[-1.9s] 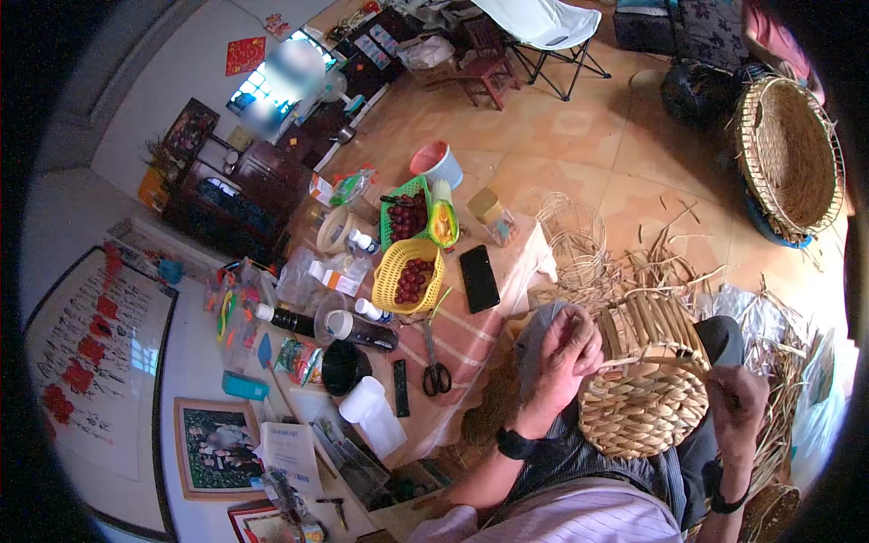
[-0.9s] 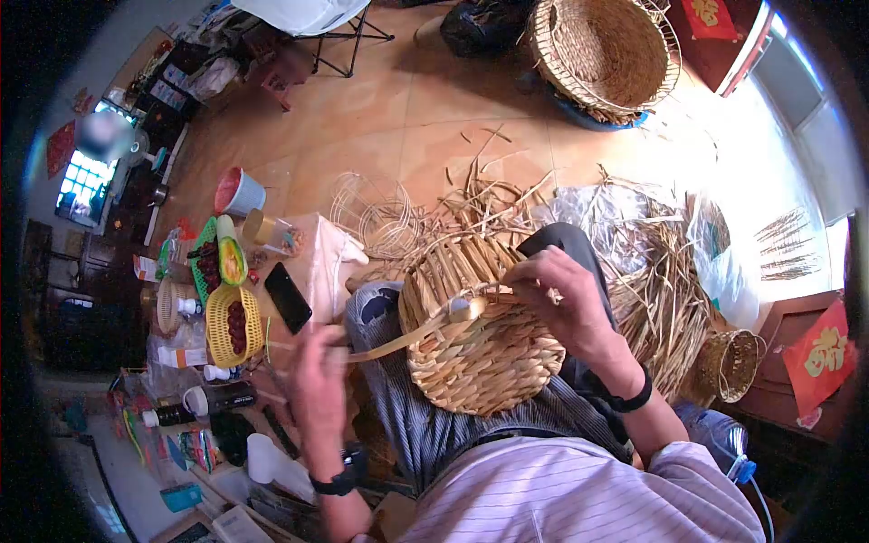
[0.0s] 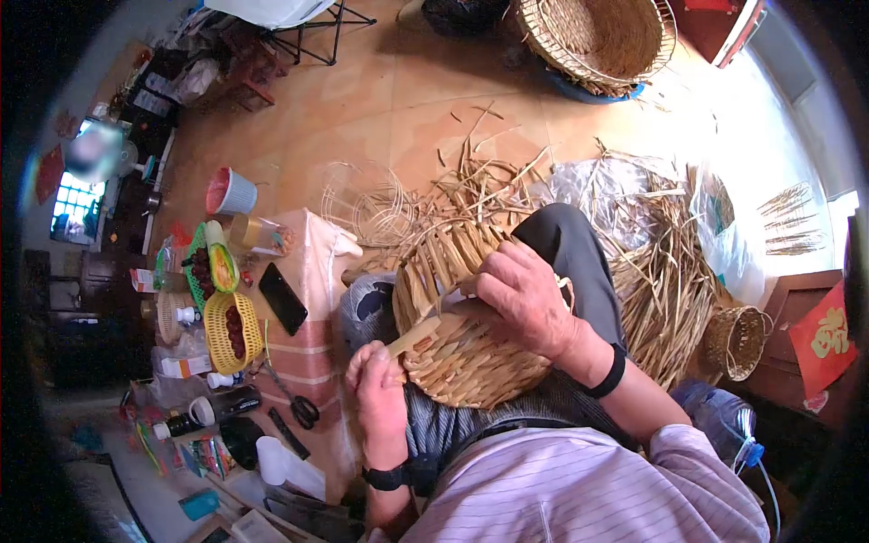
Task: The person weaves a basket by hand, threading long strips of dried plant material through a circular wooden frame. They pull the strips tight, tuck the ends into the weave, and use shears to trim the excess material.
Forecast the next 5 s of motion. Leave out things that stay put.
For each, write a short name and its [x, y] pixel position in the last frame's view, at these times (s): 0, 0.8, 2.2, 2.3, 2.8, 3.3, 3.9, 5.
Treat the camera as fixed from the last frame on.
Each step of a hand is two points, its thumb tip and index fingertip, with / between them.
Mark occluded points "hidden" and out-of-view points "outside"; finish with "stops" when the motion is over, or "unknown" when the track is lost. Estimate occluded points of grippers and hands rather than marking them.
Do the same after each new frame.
small woven basket: [478, 319] [472, 327] [450, 334] [450, 332] stops
long dried plant strip: [418, 334] [394, 366] [449, 337] [457, 336] [449, 333] [441, 336] [437, 330] [419, 324]
left hand: [378, 347]/[372, 376] [348, 407]/[339, 424] [396, 345]/[393, 321] [396, 340]/[397, 317] [406, 336]/[403, 326] [409, 335]/[409, 333] [419, 337]/[408, 332] [412, 330]/[416, 305]
right hand: [481, 311]/[476, 290] [508, 320]/[500, 299] [466, 363]/[451, 338] [481, 355]/[475, 337] [482, 345]/[478, 331] [475, 340]/[473, 329] [471, 342]/[455, 327] [450, 344]/[426, 323]

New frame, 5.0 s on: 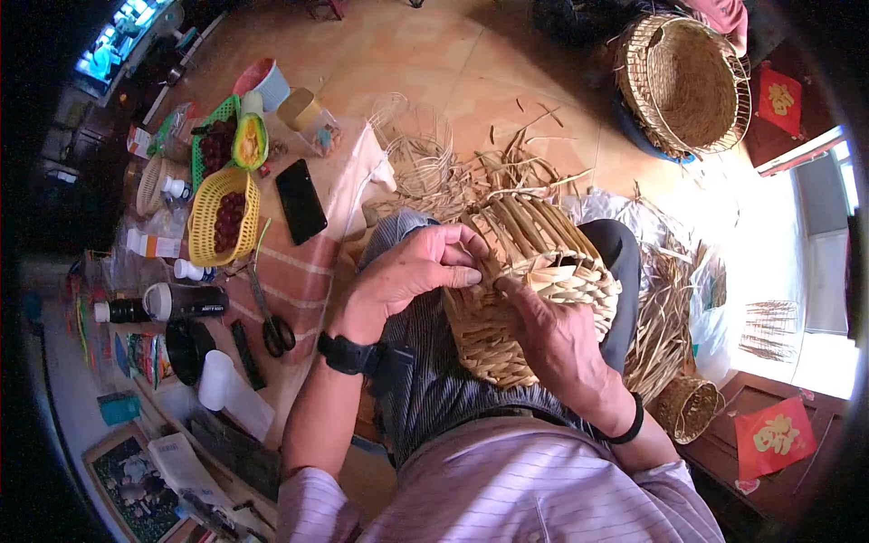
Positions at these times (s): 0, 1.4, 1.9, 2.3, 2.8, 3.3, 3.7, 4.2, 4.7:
small woven basket: [530, 289] [571, 287] [546, 292] [538, 293] [543, 292] [545, 291] [556, 283] stops
long dried plant strip: [489, 276] [393, 267] [384, 266] [379, 269] [346, 291] [324, 291] [277, 314] [483, 256] [579, 240]
left hand: [479, 280]/[485, 256] [337, 254]/[336, 256] [330, 237]/[320, 248] [297, 267]/[297, 267] [229, 306]/[227, 310] [206, 309]/[204, 308] [105, 323]/[114, 306] [480, 318]/[478, 275] [501, 301]/[485, 271]
right hand: [517, 307]/[505, 277] [517, 367]/[505, 322] [539, 327]/[530, 307] [519, 307]/[513, 284] [571, 284]/[573, 267] [558, 320]/[550, 293] [432, 317]/[426, 283] [500, 353]/[490, 351] [571, 315]/[537, 341]

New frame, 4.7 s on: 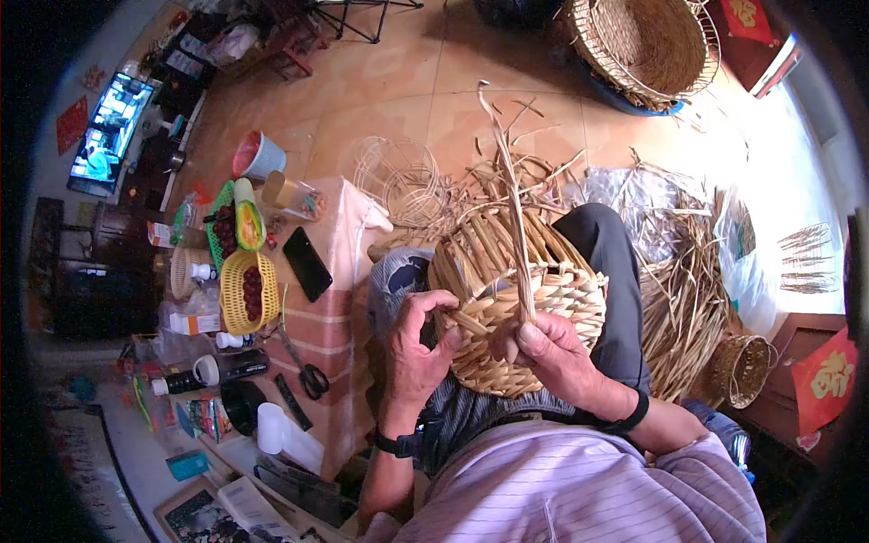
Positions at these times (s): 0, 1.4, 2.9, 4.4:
long dried plant strip: [520, 251] [485, 303] [472, 306] [462, 279]
left hand: [468, 323]/[450, 299] [474, 303]/[465, 279] [461, 323]/[457, 284] [454, 244]/[450, 237]
right hand: [523, 327]/[501, 356] [502, 335]/[489, 312] [491, 336]/[482, 317] [475, 318]/[479, 306]

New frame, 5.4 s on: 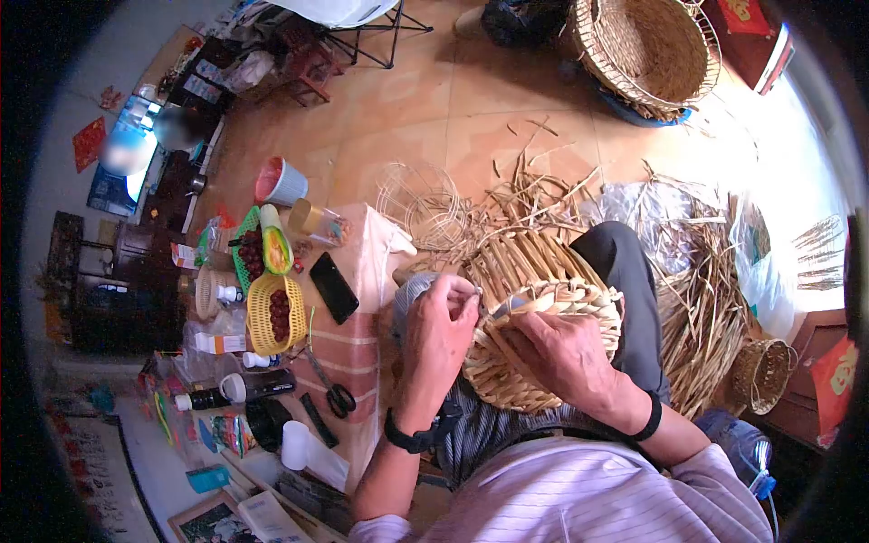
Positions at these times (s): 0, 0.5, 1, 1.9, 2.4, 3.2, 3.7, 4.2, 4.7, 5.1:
small woven basket: [542, 319] [527, 325] [525, 326] [524, 325] [526, 324] [532, 319] [526, 319] [519, 325] [526, 329] [529, 330]
long dried plant strip: [502, 343] [512, 354] [514, 356] [521, 358] [493, 354] [473, 339] [549, 298] [582, 283] [593, 283] [573, 290]
left hand: [477, 298]/[471, 293] [474, 305]/[472, 294] [490, 308]/[494, 292] [491, 307]/[495, 290] [472, 355]/[475, 334] [487, 355]/[460, 352] [493, 330]/[474, 331] [499, 321]/[478, 312] [491, 328]/[479, 319] [505, 324]/[487, 321]
right hand: [512, 346]/[524, 333] [511, 339]/[517, 327] [504, 323]/[508, 307] [540, 309]/[546, 306] [565, 316]/[579, 296] [577, 307]/[579, 294] [625, 274]/[633, 266] [690, 239]/[694, 240] [695, 240]/[687, 237] [655, 248]/[640, 244]

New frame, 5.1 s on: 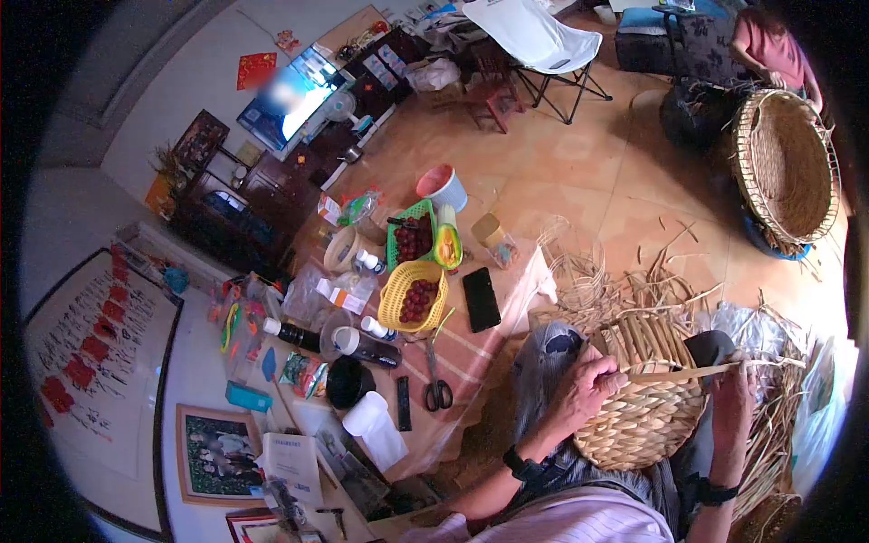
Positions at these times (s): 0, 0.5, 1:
long dried plant strip: [679, 375] [666, 387] [670, 389]
right hand: [746, 363]/[736, 356] [741, 372]/[728, 371] [728, 387]/[727, 383]

